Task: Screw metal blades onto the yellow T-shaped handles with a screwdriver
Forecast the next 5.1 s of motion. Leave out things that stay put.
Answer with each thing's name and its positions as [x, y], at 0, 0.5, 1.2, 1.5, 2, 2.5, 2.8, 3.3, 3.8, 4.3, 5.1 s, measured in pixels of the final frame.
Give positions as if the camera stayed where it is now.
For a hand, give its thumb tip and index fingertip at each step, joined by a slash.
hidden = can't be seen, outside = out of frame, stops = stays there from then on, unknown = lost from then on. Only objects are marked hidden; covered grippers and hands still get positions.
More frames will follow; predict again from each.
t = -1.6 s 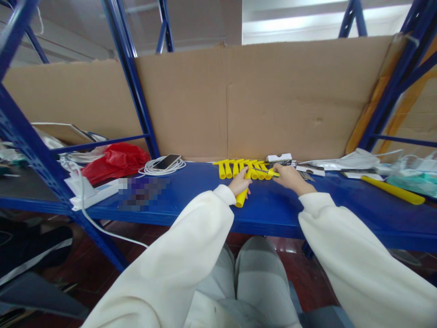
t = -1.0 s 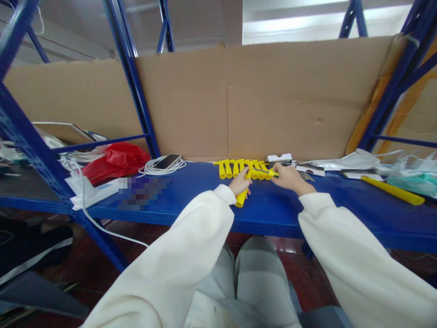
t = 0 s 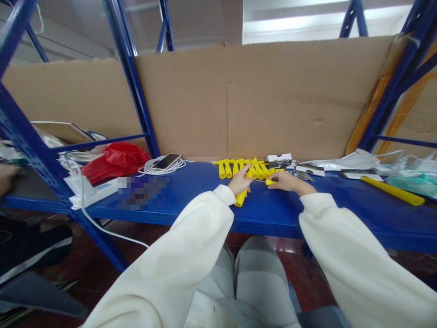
yellow T-shaped handle: [244, 187] [249, 187] [249, 187] [248, 187] [247, 187] [248, 187] [247, 187] [247, 186] [270, 182] [291, 179] [250, 170]
small yellow clamp plate: [254, 168] [262, 171] [264, 171] [272, 172] [278, 173] [284, 175] stops
left hand: [253, 178]/[250, 163] [258, 180]/[258, 164] [258, 183]/[259, 167] [257, 183]/[257, 166] [257, 180]/[253, 162] [259, 178]/[253, 162] [258, 178]/[253, 162] [258, 179]/[254, 162] [281, 175]/[280, 160] [298, 173]/[299, 164] [241, 176]/[261, 167]
right hand: [268, 186]/[267, 185] [261, 171]/[260, 171] [266, 170]/[265, 172] [276, 173]/[272, 175] [265, 182]/[269, 184] [262, 190]/[262, 193] [270, 178]/[269, 180] [296, 178]/[296, 179] [305, 167]/[303, 166] [310, 167]/[307, 165] [288, 180]/[283, 180]

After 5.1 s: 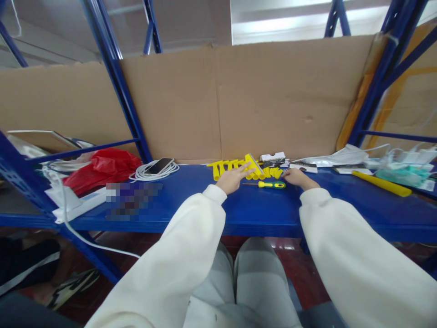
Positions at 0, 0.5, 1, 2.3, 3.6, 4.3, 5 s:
yellow T-shaped handle: [244, 170] [249, 174] [249, 174] [250, 175] [251, 176] [250, 172] [225, 153]
metal scraper blade: [255, 164] [259, 167] [300, 168] [298, 171] hidden hidden hidden
left hand: [236, 176]/[256, 166] [238, 180]/[258, 174] [239, 181]/[257, 175] [239, 182]/[259, 176] [242, 181]/[257, 174] [241, 179]/[257, 168] [225, 165]/[225, 152]
right hand: [283, 177]/[278, 177] [261, 176]/[263, 178] [295, 164]/[302, 168] [298, 169]/[302, 166] [272, 170]/[274, 163] [259, 165]/[258, 165] [274, 153]/[275, 156]

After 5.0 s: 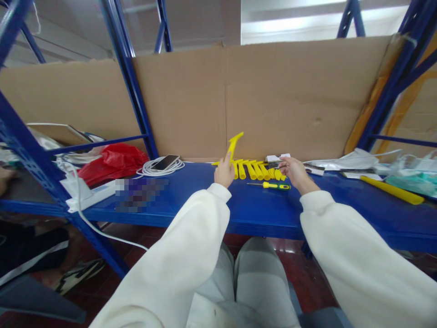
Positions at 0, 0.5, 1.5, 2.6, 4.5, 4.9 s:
yellow T-shaped handle: [230, 153] [217, 168] [215, 167] stops
yellow scraper with blade: [391, 190] [391, 190] [391, 190] [391, 190] hidden [378, 181]
left hand: [230, 164]/[230, 151] [219, 169]/[219, 165] [221, 175]/[226, 172] [221, 178]/[226, 169] [222, 175]/[227, 165] [223, 171]/[227, 160]
right hand: [280, 155]/[280, 158] [275, 160]/[276, 162] [274, 164]/[273, 165] [271, 166]/[272, 166] unknown

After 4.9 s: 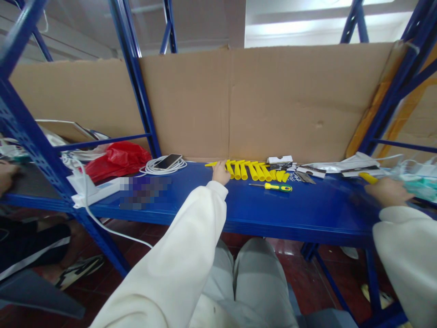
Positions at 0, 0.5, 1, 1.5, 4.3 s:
yellow scraper with blade: [379, 185] [358, 165] [284, 131] [254, 159] hidden
black and white packaging card: [359, 172] [344, 150] [274, 114] [240, 153] [242, 164]
left hand: [224, 171]/[229, 160] [225, 171]/[229, 160] [232, 163]/[229, 152] [237, 159]/[236, 152] unknown
right hand: [362, 184]/[375, 178] [352, 173]/[359, 165] [280, 143]/[285, 132] [257, 167]/[255, 156] [250, 167]/[256, 170]

